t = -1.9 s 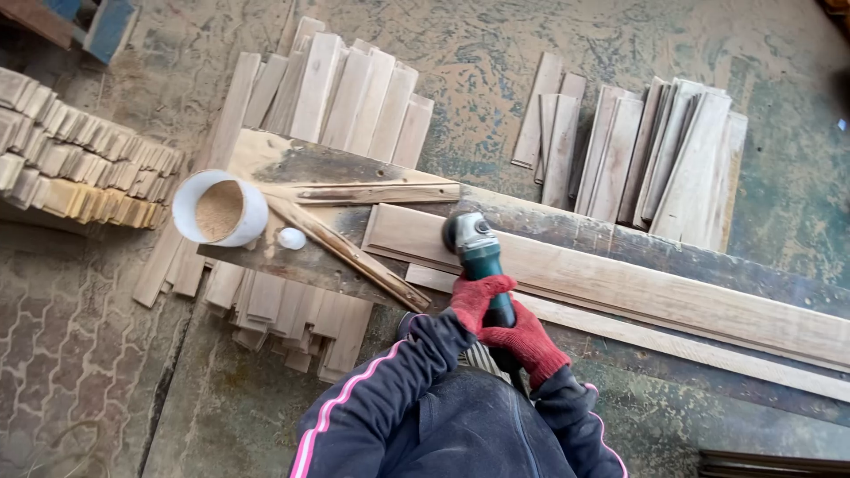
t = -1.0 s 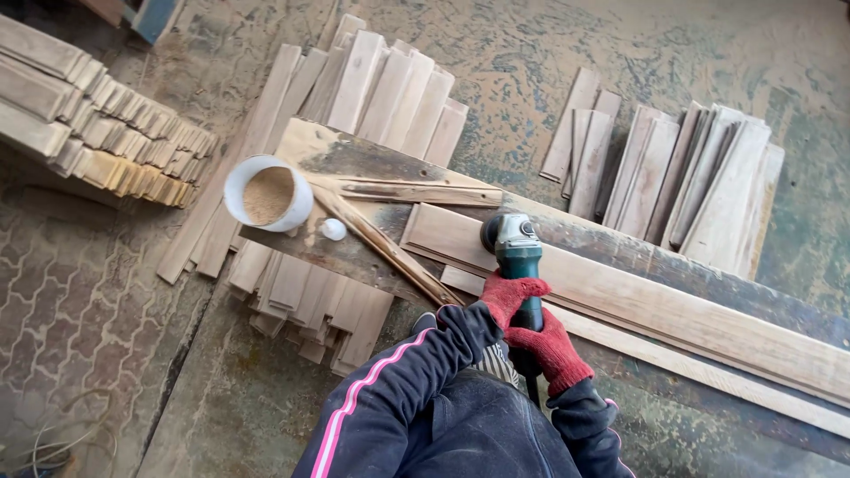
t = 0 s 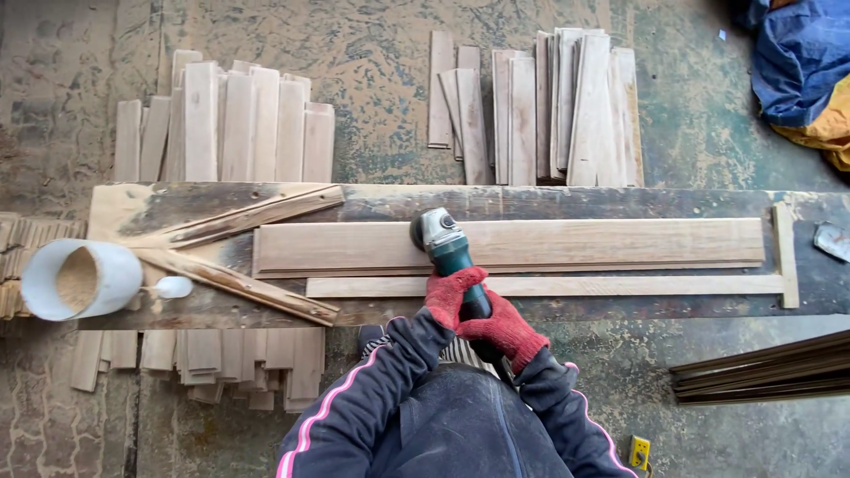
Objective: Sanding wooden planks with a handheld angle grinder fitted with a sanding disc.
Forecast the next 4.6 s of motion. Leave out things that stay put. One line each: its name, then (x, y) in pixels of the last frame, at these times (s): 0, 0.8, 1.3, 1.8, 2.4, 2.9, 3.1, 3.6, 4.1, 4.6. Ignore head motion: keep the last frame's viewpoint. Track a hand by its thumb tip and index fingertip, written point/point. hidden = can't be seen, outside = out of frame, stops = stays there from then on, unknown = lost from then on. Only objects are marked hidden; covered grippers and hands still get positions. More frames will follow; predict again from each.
teal angle grinder with sanding disc: (454, 266) (483, 263) (496, 270) (451, 285) (468, 282) (352, 283) (366, 279) (487, 276) (342, 271) (302, 270)
left hand: (479, 271)/(462, 263) (507, 273)/(487, 263) (517, 284)/(499, 270) (474, 300)/(463, 291) (488, 297)/(476, 286) (382, 276)/(371, 278) (397, 274)/(386, 275) (509, 288)/(494, 281) (367, 261)/(358, 262) (332, 263)/(326, 267)
right hand: (450, 332)/(464, 308) (477, 329)/(492, 310) (481, 334)/(498, 316) (455, 353)/(460, 328) (468, 348)/(473, 327) (359, 348)/(374, 321) (368, 349)/(385, 320) (491, 339)/(493, 320) (351, 337)/(362, 315) (307, 339)/(319, 316)

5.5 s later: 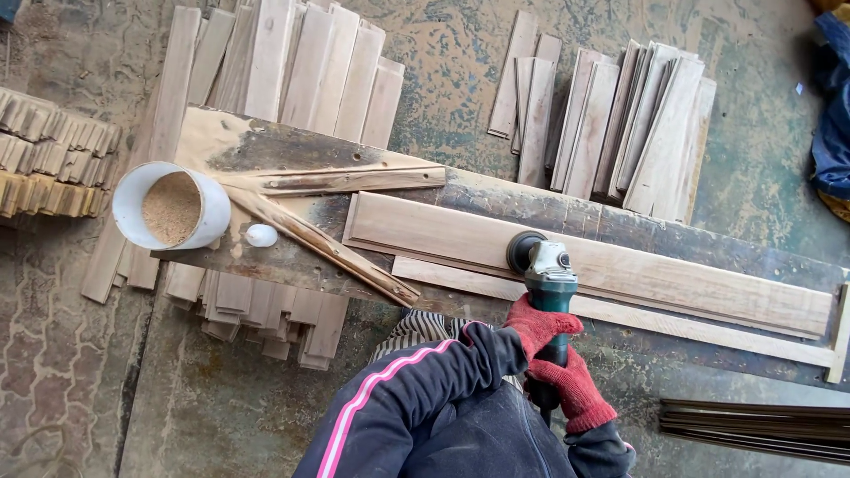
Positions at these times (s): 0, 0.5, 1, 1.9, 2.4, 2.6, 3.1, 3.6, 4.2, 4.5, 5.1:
teal angle grinder with sanding disc: (550, 301) (439, 266) (396, 256) (672, 307) (612, 288) (645, 299) (618, 290) (638, 319) (607, 293) (636, 298) (774, 341)
left hand: (573, 326)/(553, 308) (461, 269)/(445, 262) (429, 251)/(415, 250) (670, 325)/(662, 307) (630, 305)/(603, 290) (657, 314)/(634, 300) (640, 310)/(616, 298) (671, 344)/(645, 330) (538, 291)/(538, 286) (531, 227)/(539, 210) (645, 261)/(636, 249)
right hand: (536, 368)/(538, 353) (440, 346)/(452, 321) (411, 328)/(419, 300) (678, 342)/(672, 349) (619, 335)/(617, 331) (637, 338)/(636, 338) (618, 337)/(619, 333) (630, 363)/(619, 355) (595, 333)/(596, 312) (623, 333)/(623, 313) (746, 360)/(750, 351)

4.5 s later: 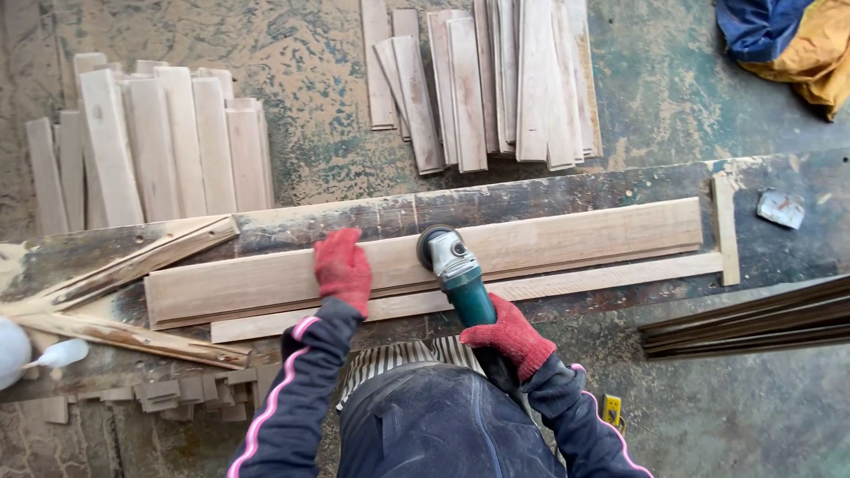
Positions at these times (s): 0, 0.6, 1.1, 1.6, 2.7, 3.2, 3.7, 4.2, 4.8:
teal angle grinder with sanding disc: (467, 295) (643, 284) (584, 293) (723, 270) (719, 263) (569, 286) (574, 274) (574, 277) (567, 273)
left hand: (361, 251)/(362, 232) (485, 245)/(476, 233) (480, 245)/(476, 236) (476, 242)/(473, 229) (476, 238)/(471, 226) (452, 243)/(448, 223) (440, 247)/(440, 221) (430, 250)/(432, 226) (427, 248)/(427, 227)
right hand: (453, 342)/(466, 313) (614, 317)/(626, 301) (571, 333)/(577, 304) (692, 296)/(700, 284) (690, 294)/(694, 275) (561, 328)/(563, 296) (555, 312)/(562, 286) stops

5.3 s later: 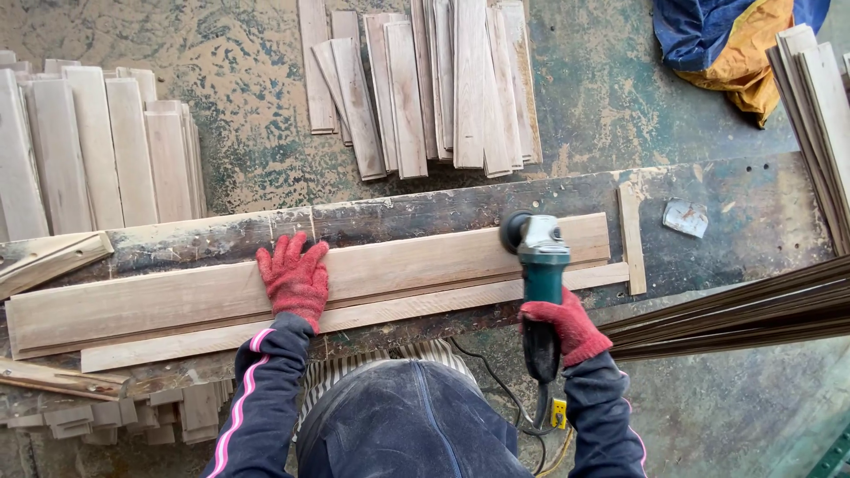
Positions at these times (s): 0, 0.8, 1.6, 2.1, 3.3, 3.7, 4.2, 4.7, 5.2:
teal angle grinder with sanding disc: (543, 279) (577, 273) (547, 279) (631, 270) (592, 292) (637, 293) (519, 316) (619, 267) (536, 274)
right hand: (514, 311)/(527, 295) (555, 305)/(562, 286) (531, 311)/(539, 287) (606, 297)/(608, 279) (564, 324)/(574, 303) (610, 318)/(611, 298) (505, 355)/(512, 316) (588, 298)/(594, 281) (522, 309)/(528, 282)

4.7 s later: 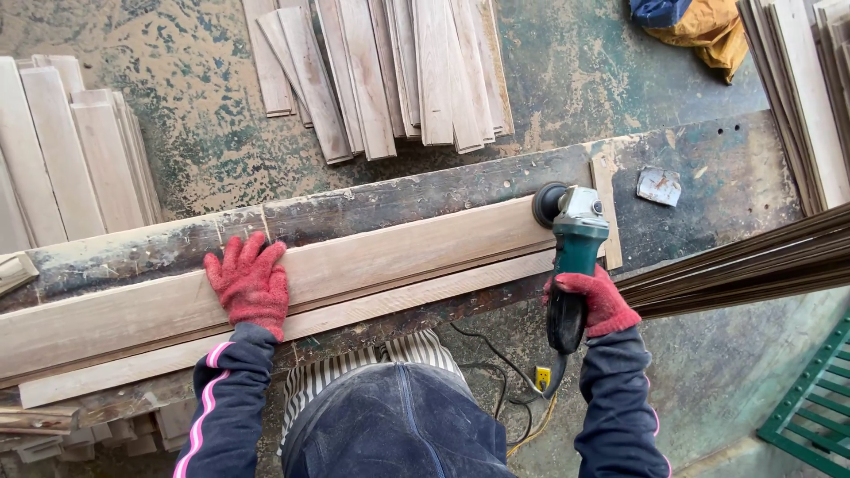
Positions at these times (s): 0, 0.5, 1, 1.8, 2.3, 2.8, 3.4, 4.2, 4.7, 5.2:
teal angle grinder with sanding disc: (576, 251) (494, 266) (570, 247) (422, 283) (281, 325) (290, 322) (411, 303) (300, 348) (278, 335) (243, 328)
left hand: (281, 269)/(282, 248) (279, 269)/(280, 250) (281, 266)/(282, 247) (237, 283)/(221, 257) (141, 304)/(137, 281) (150, 301)/(142, 275) (160, 299)/(152, 276) (152, 303)/(146, 271) stops
right hand: (547, 287)/(553, 268) (482, 303)/(488, 274) (546, 280)/(547, 259) (399, 326)/(413, 297) (258, 376)/(281, 335) (267, 372)/(287, 331) (385, 345)/(400, 316) (272, 396)/(298, 357) (251, 384)/(276, 343) (218, 381)/(246, 338)

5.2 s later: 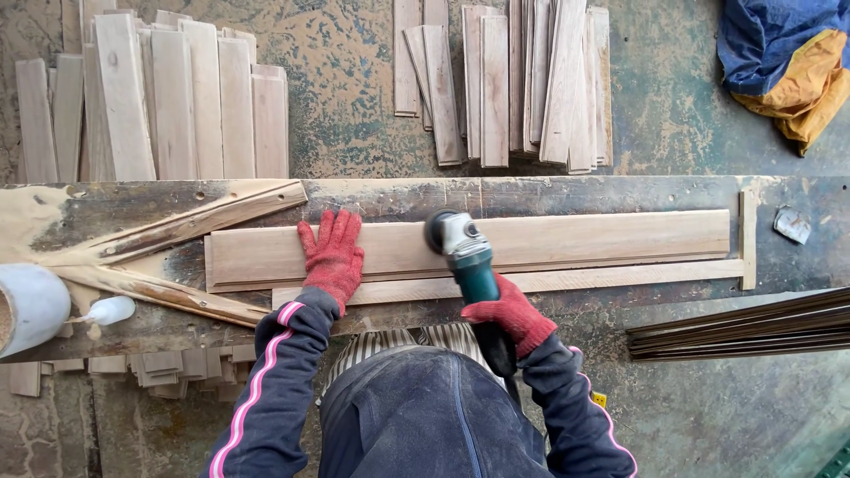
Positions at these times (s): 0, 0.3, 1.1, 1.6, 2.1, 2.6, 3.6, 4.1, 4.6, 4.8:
teal angle grinder with sanding disc: (475, 278) (505, 276) (645, 260) (515, 282) (510, 280) (462, 299) (470, 296) (484, 303) (530, 292) (516, 302)
left hand: (359, 251)/(357, 218) (359, 252)/(357, 219) (359, 255)/(359, 219) (357, 256)/(357, 219) (355, 251)/(361, 216) (324, 262)/(324, 226) (316, 264)/(321, 223) (312, 261)/(319, 222) (304, 265)/(314, 225) (292, 271)/(306, 235)
right hand: (456, 318)/(466, 289) (483, 313)/(493, 289) (626, 282)/(622, 268) (499, 318)/(504, 289) (491, 320)/(500, 291) (443, 340)/(451, 303) (451, 340)/(459, 305) (463, 343)/(472, 311) (507, 327)/(517, 301) (500, 339)/(507, 311)

